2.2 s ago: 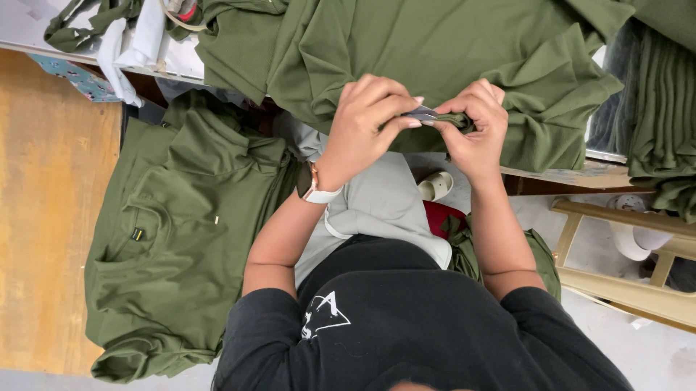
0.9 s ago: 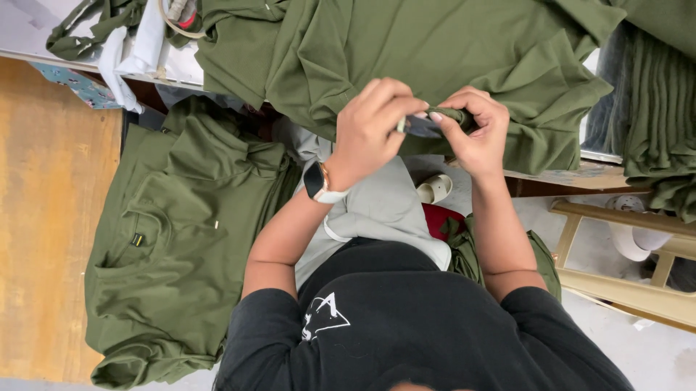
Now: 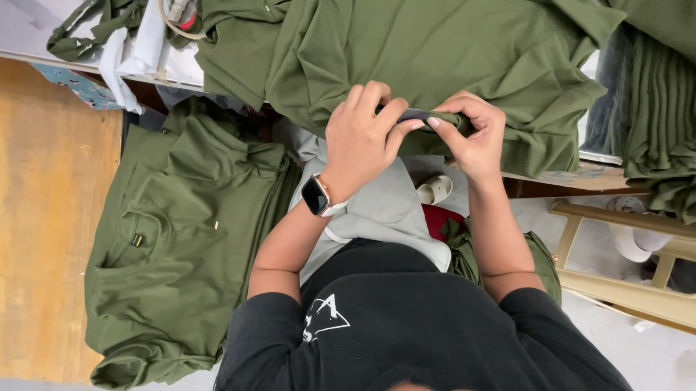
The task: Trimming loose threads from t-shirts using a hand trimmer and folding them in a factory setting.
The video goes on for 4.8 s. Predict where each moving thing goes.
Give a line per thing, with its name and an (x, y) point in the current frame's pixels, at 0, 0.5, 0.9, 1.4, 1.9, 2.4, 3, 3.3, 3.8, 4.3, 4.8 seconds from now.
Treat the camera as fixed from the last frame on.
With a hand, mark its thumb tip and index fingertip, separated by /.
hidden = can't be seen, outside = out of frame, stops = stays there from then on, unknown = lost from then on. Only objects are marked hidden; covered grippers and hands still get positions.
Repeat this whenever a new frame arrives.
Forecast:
black thread snips: (411, 114) (415, 113) (413, 115) (417, 115) (415, 113) (423, 117) (395, 105) (399, 119) (395, 121) (392, 113) (397, 117)
left hand: (420, 120)/(399, 111) (423, 119)/(403, 113) (422, 121)/(403, 112) (424, 121)/(407, 110) (423, 122)/(407, 109) (429, 124)/(413, 109) (416, 121)/(401, 109) (422, 123)/(404, 123) (417, 114)/(400, 124) (414, 107)/(396, 117) (418, 113)/(399, 120)
right hand: (429, 118)/(433, 119) (428, 117)/(432, 118) (428, 119)/(431, 120) (429, 119)/(433, 121) (430, 121)/(435, 124) (432, 123)/(438, 124) (437, 125)/(441, 125) (438, 124)/(442, 122) (431, 131)/(447, 110) (459, 116)/(464, 98) (437, 120)/(442, 111)

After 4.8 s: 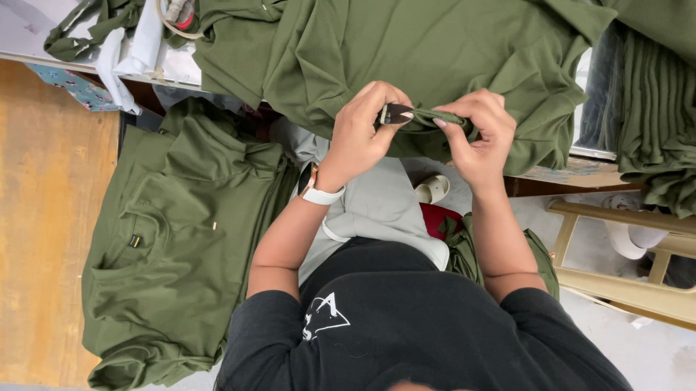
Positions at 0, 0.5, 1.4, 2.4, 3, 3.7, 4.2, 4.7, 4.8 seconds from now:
black thread snips: (393, 114) (414, 120) (402, 115) (394, 123) (394, 123) (394, 123) (397, 126) (401, 125) (400, 120)
left hand: (413, 111)/(395, 117) (420, 128)/(404, 115) (423, 120)/(415, 114) (421, 123)/(406, 122) (420, 123)/(406, 122) (421, 122)/(405, 121) (426, 125)/(408, 122) (432, 125)/(409, 121) (431, 126)/(404, 117)
right hand: (432, 117)/(437, 108) (431, 123)/(437, 122) (430, 131)/(438, 116) (448, 133)/(450, 114) (441, 137)/(448, 116) (441, 137)/(449, 115) (445, 144)/(452, 123) (444, 146)/(451, 132) (446, 143)/(451, 130)

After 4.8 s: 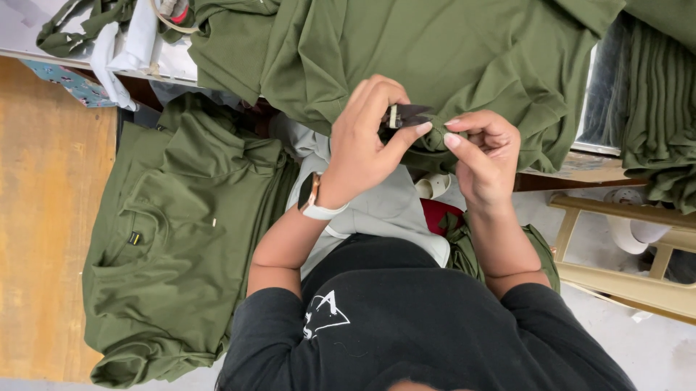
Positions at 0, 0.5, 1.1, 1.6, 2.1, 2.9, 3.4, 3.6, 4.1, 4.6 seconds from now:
black thread snips: (400, 116) (415, 135) (418, 134) (419, 134) (419, 133) (416, 133) (419, 134) (412, 130) (418, 130) (395, 121)
left hand: (432, 122)/(405, 113) (428, 143)/(406, 129) (428, 141)/(408, 128) (425, 140)/(408, 128) (425, 139)/(404, 127) (422, 141)/(399, 132) (424, 142)/(399, 131) (420, 139)/(398, 124) (420, 138)/(401, 124) (417, 141)/(399, 110)
right hand: (447, 139)/(453, 125) (449, 137)/(454, 124) (449, 139)/(453, 125) (447, 139)/(448, 124) (447, 137)/(447, 124) (445, 137)/(445, 123) stops

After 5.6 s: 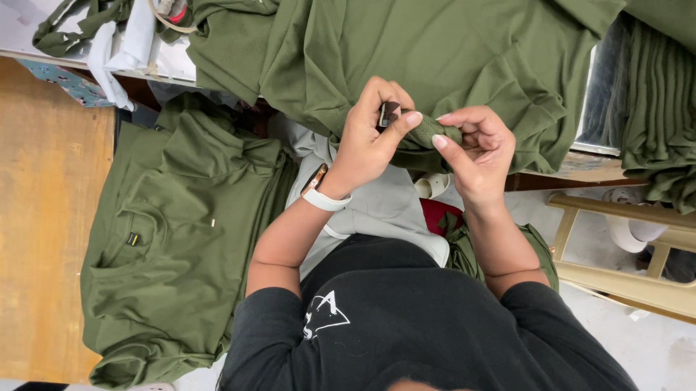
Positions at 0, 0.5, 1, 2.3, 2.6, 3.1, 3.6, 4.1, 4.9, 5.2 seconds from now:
olive green t-shirt: (430, 67) (434, 59) (443, 62) (440, 67) (441, 67) (440, 67) (435, 69) (457, 57) (380, 56) (324, 46)
black thread snips: (387, 114) (425, 134) outside (414, 128) (404, 115) (412, 115) (379, 117) (410, 113) (461, 107) (437, 86)
left hand: (417, 110)/(396, 117) (434, 97)/(422, 116) outside (426, 108)/(432, 116) (424, 126)/(402, 101) (416, 122)/(399, 106) (380, 132)/(370, 111) outside (442, 82)/(467, 71) (412, 63)/(438, 51)
right hand: (437, 136)/(447, 117) (482, 86)/(485, 64) (471, 99)/(445, 92) (457, 94)/(463, 95) (454, 94)/(461, 94) (455, 94)/(461, 94) (482, 87)/(478, 64) (526, 3)/(523, 4) (287, 21)/(276, 5) (276, 65)/(262, 48)

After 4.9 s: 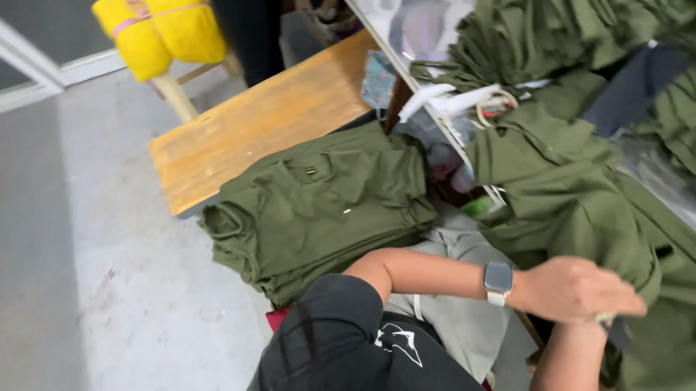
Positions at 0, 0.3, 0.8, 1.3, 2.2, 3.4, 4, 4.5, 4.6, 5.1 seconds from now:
olive green t-shirt: (593, 239) (565, 200) (568, 217) (660, 315) (689, 296) (669, 304) outside (668, 296) (668, 296) (647, 296)
black thread snips: (613, 327) (604, 298) (612, 313) (609, 197) (633, 204) (608, 230) outside (602, 132) (581, 128) (520, 114)
left hand: (614, 297)/(643, 310) (602, 265)/(633, 276) (605, 287)/(644, 289) (629, 212)/(626, 201) (630, 218)/(632, 210) (595, 249)/(624, 225) (682, 138)/outside unknown
right hand: (553, 171)/(559, 160) (519, 182)/(524, 168) (541, 213)/(548, 194) (624, 310)/(633, 314) (675, 291)/(670, 291) (647, 298)/(675, 292) outside outside outside (661, 207)/outside

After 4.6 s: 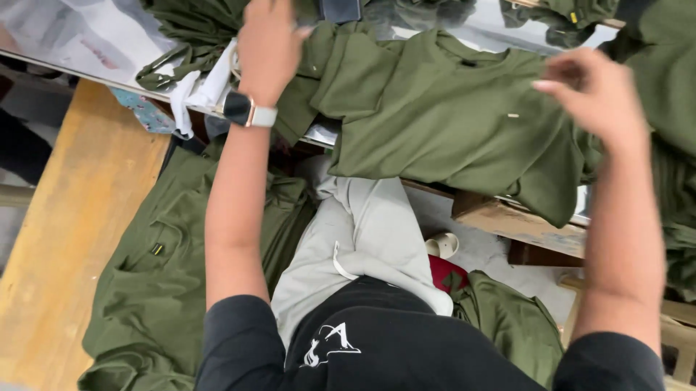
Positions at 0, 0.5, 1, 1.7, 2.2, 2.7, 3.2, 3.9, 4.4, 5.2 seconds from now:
olive green t-shirt: (468, 119) (467, 124) (461, 107) (467, 126) (481, 125) (474, 127) (462, 131) stops
black thread snips: (274, 64) (253, 65) stops
left hand: (310, 24)/(293, 6) (338, 39)/(329, 23) (297, 11)/(286, 15) (386, 34)/(374, 32) (427, 61)/(432, 50) (422, 69)/(427, 49) (383, 115)/(386, 115) (407, 136)/(408, 138) (400, 134)/(401, 143) (390, 143)/(392, 141)
right hand: (540, 84)/(551, 64) (429, 48)/(446, 11) (412, 41)/(433, 19) (412, 55)/(414, 27) (436, 166)/(423, 142) (449, 168)/(439, 171) (409, 165)/(417, 141) (425, 164)/(434, 141) (420, 163)/(430, 140) (389, 159)/(422, 124)

